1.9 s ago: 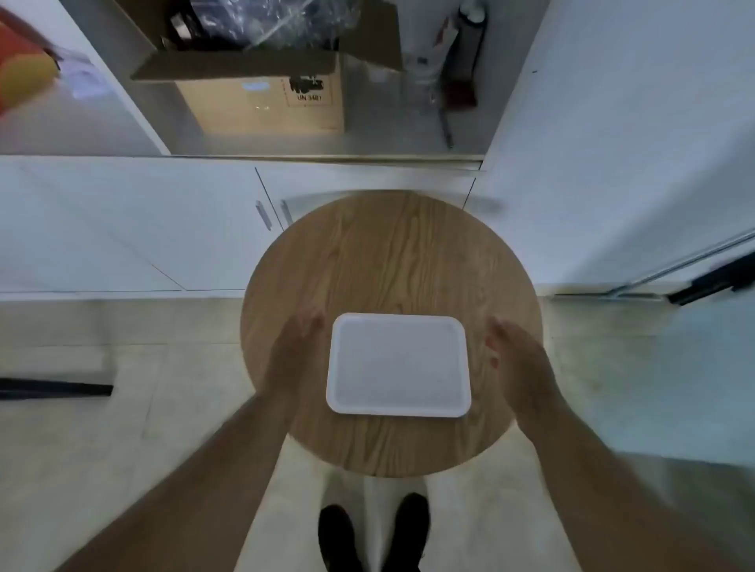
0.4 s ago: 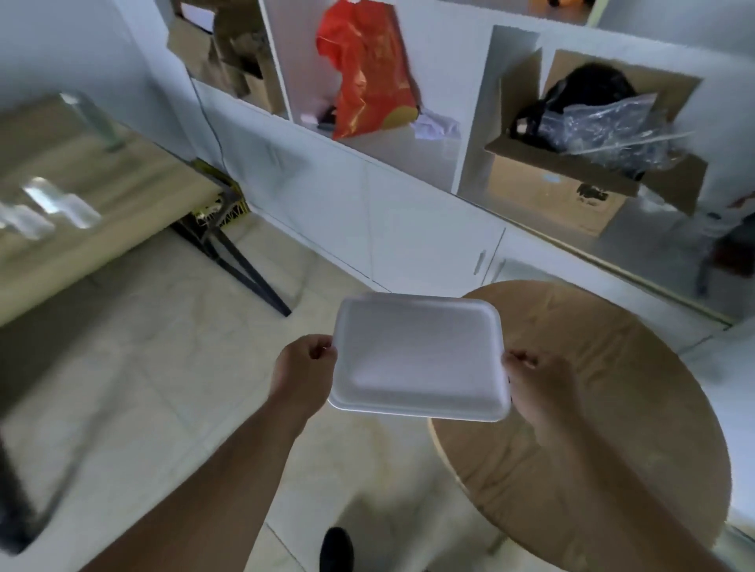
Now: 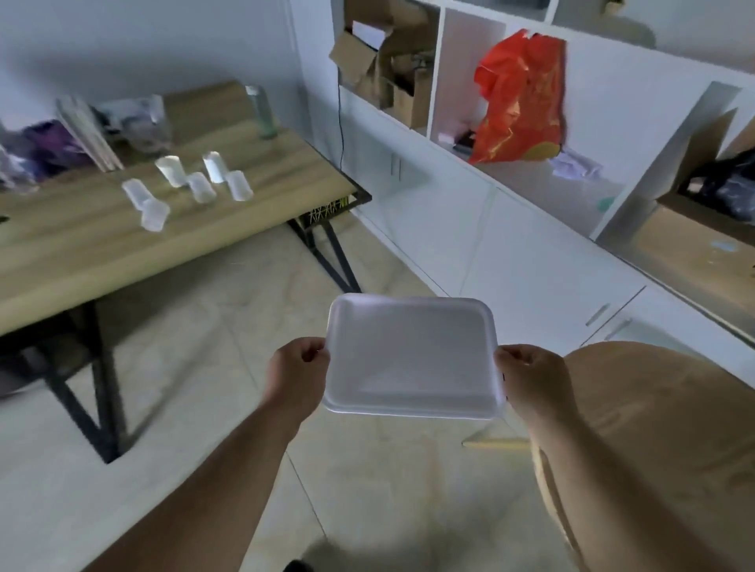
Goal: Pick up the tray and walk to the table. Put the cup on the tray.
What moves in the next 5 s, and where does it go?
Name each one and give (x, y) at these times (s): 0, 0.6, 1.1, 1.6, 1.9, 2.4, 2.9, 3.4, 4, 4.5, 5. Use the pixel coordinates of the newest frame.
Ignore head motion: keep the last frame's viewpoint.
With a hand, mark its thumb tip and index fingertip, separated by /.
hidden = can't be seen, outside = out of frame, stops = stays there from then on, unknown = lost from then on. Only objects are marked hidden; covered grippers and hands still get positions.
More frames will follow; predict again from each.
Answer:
white foam tray: (412, 356) (210, 296) (185, 228) (165, 194) (138, 175) (142, 163) (149, 155) (148, 160) (148, 153) stops
clear plastic cup: (239, 185) (239, 185) (239, 185) (239, 185) (239, 185) (239, 185) (239, 185) (239, 185) (216, 127) (144, 143) (135, 154)
left hand: (328, 356)/(347, 354) (135, 310)/(151, 306) (122, 249)/(144, 248) (115, 205)/(126, 207) (96, 184)/(105, 189) (103, 168)/(110, 178) (114, 164)/(118, 166) (111, 165)/(114, 164) (110, 162)/(114, 164) (114, 159)/(119, 163) (115, 160)/(121, 163)
right hand: (508, 360)/(492, 367) (309, 294)/(317, 305) (272, 230)/(257, 232) (236, 195)/(237, 208) (205, 179)/(196, 185) (202, 165)/(202, 177) (204, 160)/(197, 164) (227, 184)/(231, 165) (210, 115)/(222, 128) (124, 142)/(139, 133) (122, 149)/(139, 131)

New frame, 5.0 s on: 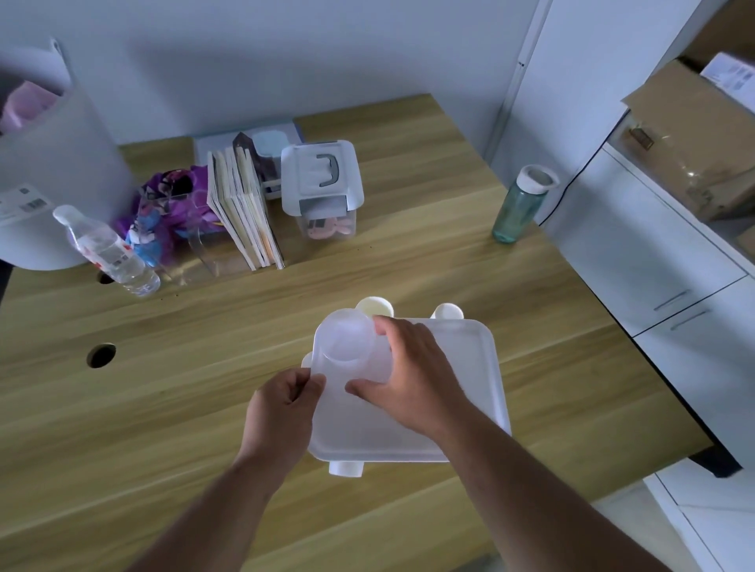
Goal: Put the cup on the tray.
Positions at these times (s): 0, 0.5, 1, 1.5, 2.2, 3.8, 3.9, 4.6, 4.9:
white foam tray: (407, 393) (369, 390) (368, 384) (374, 387) (377, 403) (328, 356) (330, 354) (341, 338) (350, 336)
clear plastic cup: (347, 342) (257, 274) stops
small white paper cup: (447, 313) (447, 313) (455, 303) (460, 292) (424, 348) (340, 242) stops
large white paper cup: (375, 308) (375, 308) (375, 308) (375, 308) (375, 308) hidden hidden (464, 208) (357, 181)
left hand: (318, 374)/(329, 385) (287, 378)/(297, 381) (285, 376)/(296, 383) (282, 379)/(293, 388) (282, 394)/(299, 398) (246, 351)/(258, 356) (249, 349)/(262, 354) (255, 332)/(266, 341) (264, 328)/(276, 336)
right hand: (347, 380)/(373, 319) (457, 331)/(450, 284) (455, 316)/(476, 291) (443, 321)/(441, 302) (400, 382)/(428, 319) (372, 311)/(364, 309) (378, 316)/(378, 307) (446, 229)/(482, 185) (337, 209)/(370, 144)

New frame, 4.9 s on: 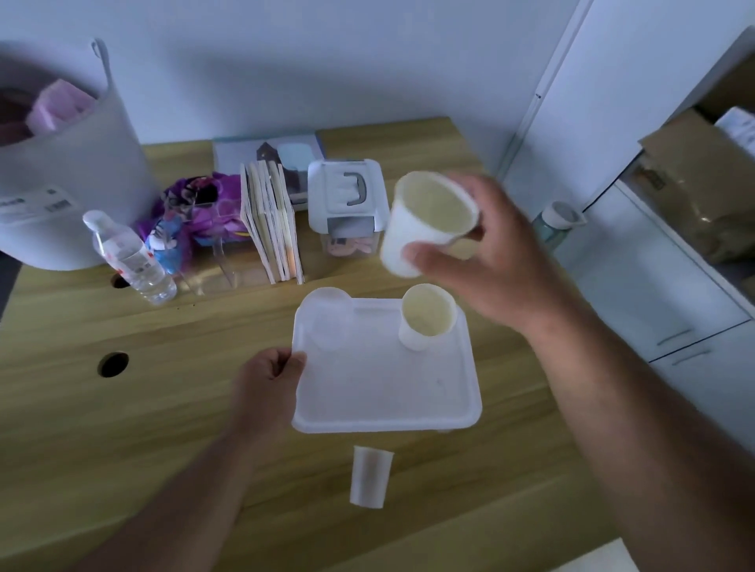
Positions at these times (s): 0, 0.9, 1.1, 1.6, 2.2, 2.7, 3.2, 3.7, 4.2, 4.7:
white foam tray: (385, 364) (370, 355) (356, 340) (355, 337) (361, 334) (372, 335) (375, 333) (356, 302) (367, 306) (384, 310)
large white paper cup: (425, 222) (322, 278) stops
clear plastic cup: (450, 411) (450, 411) (450, 411) (441, 411) (521, 302) (452, 243) (460, 279) stops
clear plastic cup: hidden hidden (342, 402) (342, 402) (342, 402) (342, 402) (342, 402) (342, 402) (333, 401) (394, 358)
left hand: (299, 351)/(309, 360) (287, 339)/(297, 351) (279, 327)/(288, 339) (282, 322)/(287, 331) (286, 321)/(295, 326) (294, 320)/(301, 324) (297, 317)/(307, 324) (285, 289)/(293, 299) (302, 291)/(307, 299) (316, 296)/(324, 304)
right hand: (407, 250)/(438, 185) (400, 296)/(426, 240) (471, 329)/(486, 295) (432, 425)/(443, 373) (537, 298)/(519, 304) (426, 279)/(441, 239) (402, 300)/(441, 245) (416, 375)/(434, 355) (328, 414)/(332, 369) (405, 344)/(393, 359)

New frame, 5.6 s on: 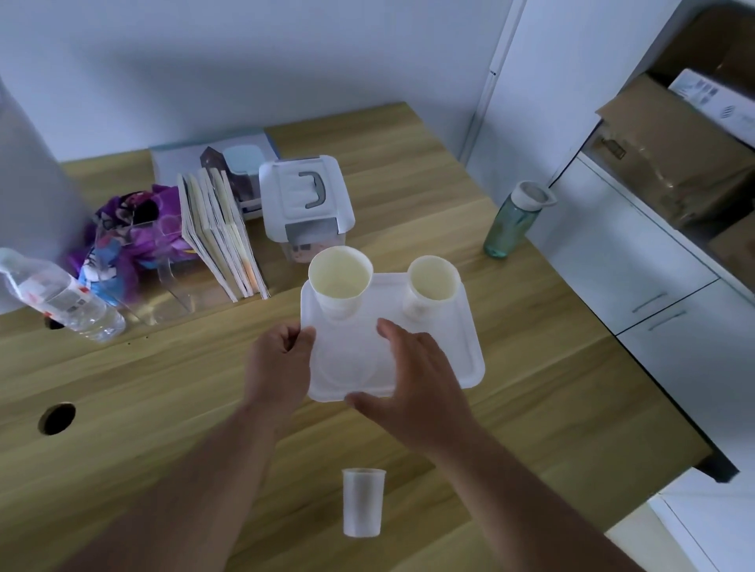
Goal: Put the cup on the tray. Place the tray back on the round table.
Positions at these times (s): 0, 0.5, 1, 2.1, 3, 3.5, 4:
white foam tray: (389, 336) (393, 334) (389, 339) (397, 343) (554, 405) outside hidden
clear plastic cup: (363, 502) (363, 502) (382, 449) outside stops
left hand: (307, 325)/(318, 332) (310, 322)/(322, 328) (308, 328)/(317, 337) (313, 332)/(326, 342) (448, 364)/(459, 369) (675, 504)/(665, 558) outside
right hand: (346, 392)/(377, 318) (346, 503)/(399, 461) (364, 437)/(395, 432) (432, 409)/(470, 312) (690, 413)/(672, 440) outside unknown

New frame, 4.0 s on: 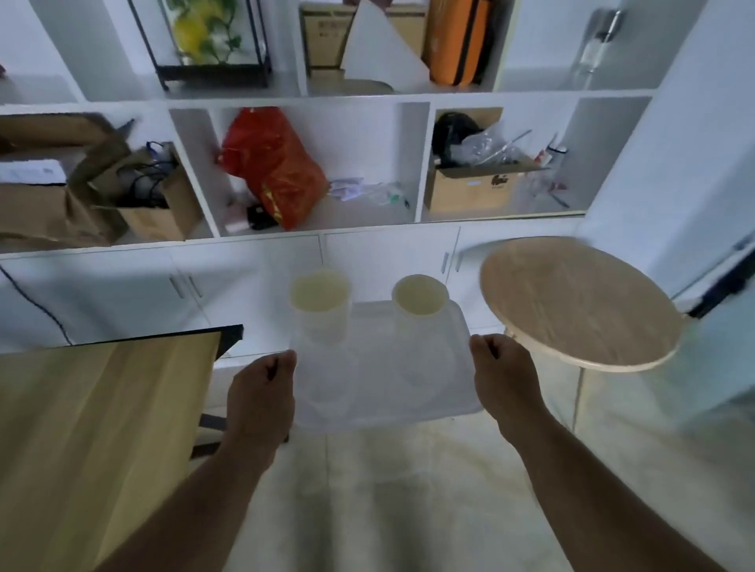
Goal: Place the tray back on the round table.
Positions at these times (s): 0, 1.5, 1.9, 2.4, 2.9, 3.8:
white foam tray: (385, 366) (667, 299) (656, 288) (636, 299) (608, 311) (603, 314)
left hand: (286, 353)/(294, 375) (597, 278)/(594, 293) (601, 285)/(603, 299) (593, 305)/(605, 307) (572, 311)/(574, 324) (568, 314)/(573, 323)
right hand: (474, 339)/(472, 368) (745, 300)/(732, 312) (714, 285)/(704, 290) (676, 295)/(669, 301) (647, 304)/(638, 307) (646, 308)/(635, 312)

